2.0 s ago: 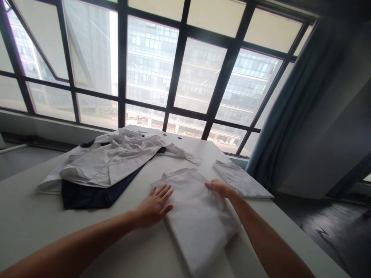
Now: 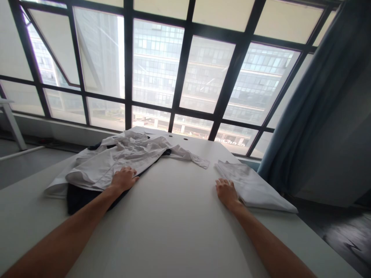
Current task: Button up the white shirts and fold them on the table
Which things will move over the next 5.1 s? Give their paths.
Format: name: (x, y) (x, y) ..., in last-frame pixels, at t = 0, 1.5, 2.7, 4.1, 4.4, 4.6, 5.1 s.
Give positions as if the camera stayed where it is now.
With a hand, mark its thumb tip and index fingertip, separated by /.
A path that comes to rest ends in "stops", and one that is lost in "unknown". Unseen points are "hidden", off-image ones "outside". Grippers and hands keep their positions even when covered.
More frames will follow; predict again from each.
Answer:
white button-up shirt: (119, 161) (175, 213) (182, 186) (185, 224) (183, 229) (186, 232) (182, 229)
left hand: (138, 177)/(136, 174) (146, 185)/(149, 177) (155, 184)/(156, 175) outside/(169, 229) (169, 226)/(173, 221) (171, 240)/(182, 225) (179, 206)/(175, 209)
right hand: (218, 185)/(216, 182) (205, 183)/(200, 172) (205, 199)/(201, 189) (223, 268)/(222, 255) outside (194, 216)/(193, 212) (192, 193)/(185, 190)

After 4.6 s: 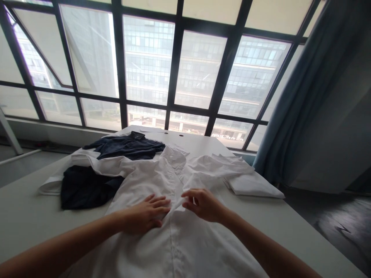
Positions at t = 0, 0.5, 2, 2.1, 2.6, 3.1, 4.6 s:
left hand: (161, 226)/(173, 213) (170, 196)/(167, 199) (176, 188)/(171, 193) (176, 188)/(172, 193) (174, 192)/(171, 195) (174, 191)/(170, 195) (170, 188)/(170, 192)
right hand: (182, 203)/(181, 201) (182, 183)/(176, 182) (173, 189)/(175, 185) (173, 189)/(175, 185) (177, 190)/(174, 190) (176, 190)/(174, 188) (173, 191)/(172, 182)

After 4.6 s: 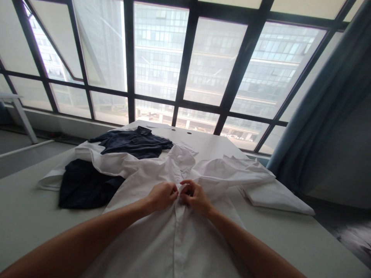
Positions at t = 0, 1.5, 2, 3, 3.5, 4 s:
white button-up shirt: (176, 222) (179, 210) (180, 207) stops
left hand: (178, 193)/(176, 196) (183, 183)/(180, 183) (188, 178)/(180, 183) (190, 175)/(182, 184) (185, 176)/(183, 181) (181, 180)/(181, 176)
right hand: (181, 197)/(180, 185) (180, 174)/(186, 182) (183, 179)/(184, 184) (181, 179)/(183, 182) (184, 177)/(185, 183) (186, 179)/(185, 177)

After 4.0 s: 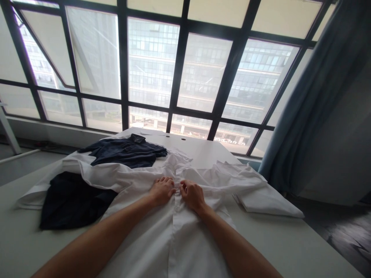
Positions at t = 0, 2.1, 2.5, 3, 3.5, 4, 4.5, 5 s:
left hand: (175, 189)/(175, 185) (182, 174)/(180, 179) (183, 174)/(180, 180) (182, 175)/(180, 180) (184, 175)/(180, 182) (181, 176)/(179, 183) (179, 177)/(178, 180) (180, 183)/(182, 183)
right hand: (180, 188)/(179, 186) (183, 177)/(184, 182) (182, 177)/(181, 181) (181, 177)/(181, 182) (181, 180)/(181, 185) (180, 180)/(179, 180) (180, 179)/(183, 183) (186, 173)/(183, 169)

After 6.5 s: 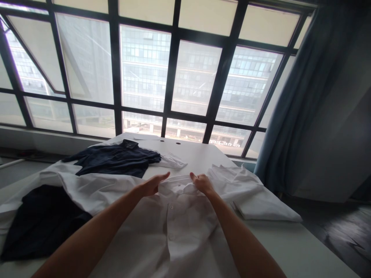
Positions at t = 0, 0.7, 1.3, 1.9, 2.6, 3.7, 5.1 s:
left hand: (174, 175)/(172, 184) (170, 177)/(173, 170) (168, 176)/(164, 178) (167, 171)/(166, 163) (168, 178)/(165, 182) (180, 191)/(180, 191) (167, 179)/(168, 175)
right hand: (190, 173)/(196, 185) (190, 177)/(193, 180) (192, 177)/(194, 183) (170, 185)/(175, 189) (167, 186)/(173, 188) (189, 173)/(192, 170) (193, 181)/(190, 184)

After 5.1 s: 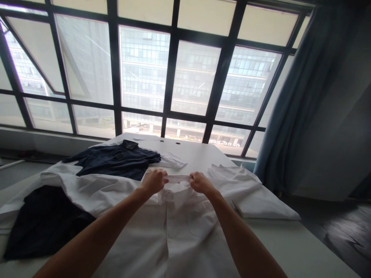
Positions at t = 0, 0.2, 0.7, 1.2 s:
left hand: (167, 179)/(168, 175) (167, 177)/(164, 178) (168, 168)/(161, 175) unknown
right hand: (192, 181)/(190, 184) (186, 182)/(187, 185) (191, 174)/(191, 183) (210, 178)/(208, 177)

